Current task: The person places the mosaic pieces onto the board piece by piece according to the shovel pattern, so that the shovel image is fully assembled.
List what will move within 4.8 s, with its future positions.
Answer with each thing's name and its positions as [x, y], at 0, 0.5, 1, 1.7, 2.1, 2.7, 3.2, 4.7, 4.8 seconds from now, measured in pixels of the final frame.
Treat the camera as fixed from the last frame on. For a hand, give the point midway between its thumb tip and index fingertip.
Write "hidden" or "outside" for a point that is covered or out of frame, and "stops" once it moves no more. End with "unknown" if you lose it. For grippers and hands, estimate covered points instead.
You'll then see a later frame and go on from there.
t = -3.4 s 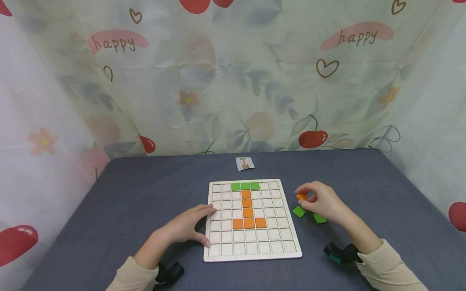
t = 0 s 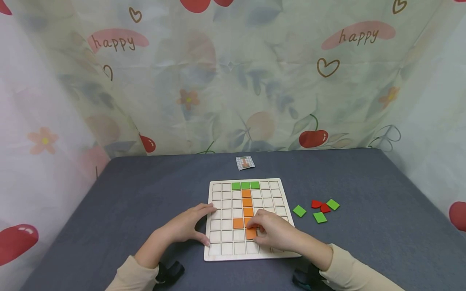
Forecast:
green square tile: [299, 211] [299, 211] [299, 211] [300, 211] [299, 210] [300, 209] [296, 208] [276, 224] [273, 226]
right hand: [250, 231] [250, 230] [273, 212] [293, 208] [293, 209] [295, 207] [292, 207] [275, 221] [273, 223]

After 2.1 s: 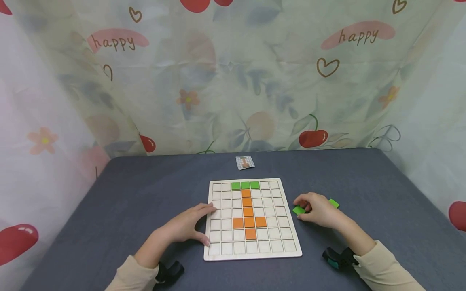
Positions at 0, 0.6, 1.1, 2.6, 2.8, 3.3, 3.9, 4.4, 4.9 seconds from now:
green square tile: [299, 210] [299, 208] [296, 207] [276, 224] [273, 226] [269, 229] [264, 233] stops
right hand: [293, 209] [295, 206] [292, 206] [275, 221] [273, 223] [268, 227] [263, 229] stops

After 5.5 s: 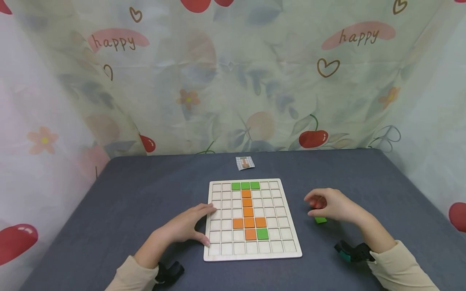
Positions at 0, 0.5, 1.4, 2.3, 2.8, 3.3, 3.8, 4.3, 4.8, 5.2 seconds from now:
green square tile: [320, 219] [320, 217] [319, 217] [301, 213] [289, 213] [281, 215] [273, 218] [260, 225] [248, 230] [242, 233]
right hand: [303, 207] [315, 217] [314, 217] [297, 213] [285, 213] [276, 217] [271, 218] [257, 224] [247, 228] [242, 231]

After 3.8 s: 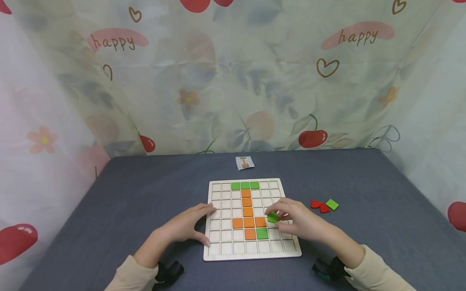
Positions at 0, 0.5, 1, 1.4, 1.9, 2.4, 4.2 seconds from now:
green square tile: [273, 217] [260, 224] [248, 230] [242, 233] [240, 235] stops
right hand: [271, 218] [257, 224] [246, 228] [241, 231] [240, 231] [239, 232] [326, 202]

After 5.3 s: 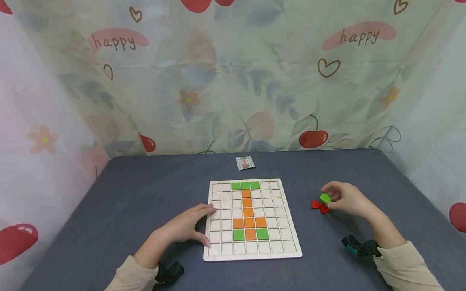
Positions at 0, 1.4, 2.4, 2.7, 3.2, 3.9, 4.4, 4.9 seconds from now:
green square tile: [325, 198] [286, 217] [266, 236] [261, 241] [255, 247] [252, 248] stops
right hand: [320, 198] [283, 215] [266, 233] [260, 239] [255, 244] [252, 246] [257, 236] [285, 206]

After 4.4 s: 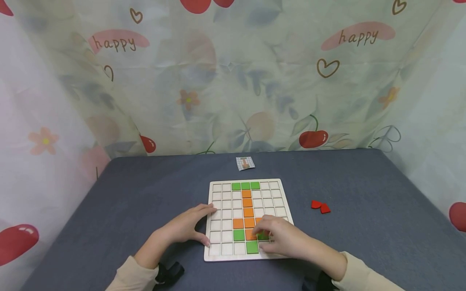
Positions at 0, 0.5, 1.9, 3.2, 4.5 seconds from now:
red quarter-circle tile: [316, 205] hidden [315, 202] [292, 205] [273, 224]
right hand: [257, 236] [286, 206] [308, 203] [285, 205] [268, 223]

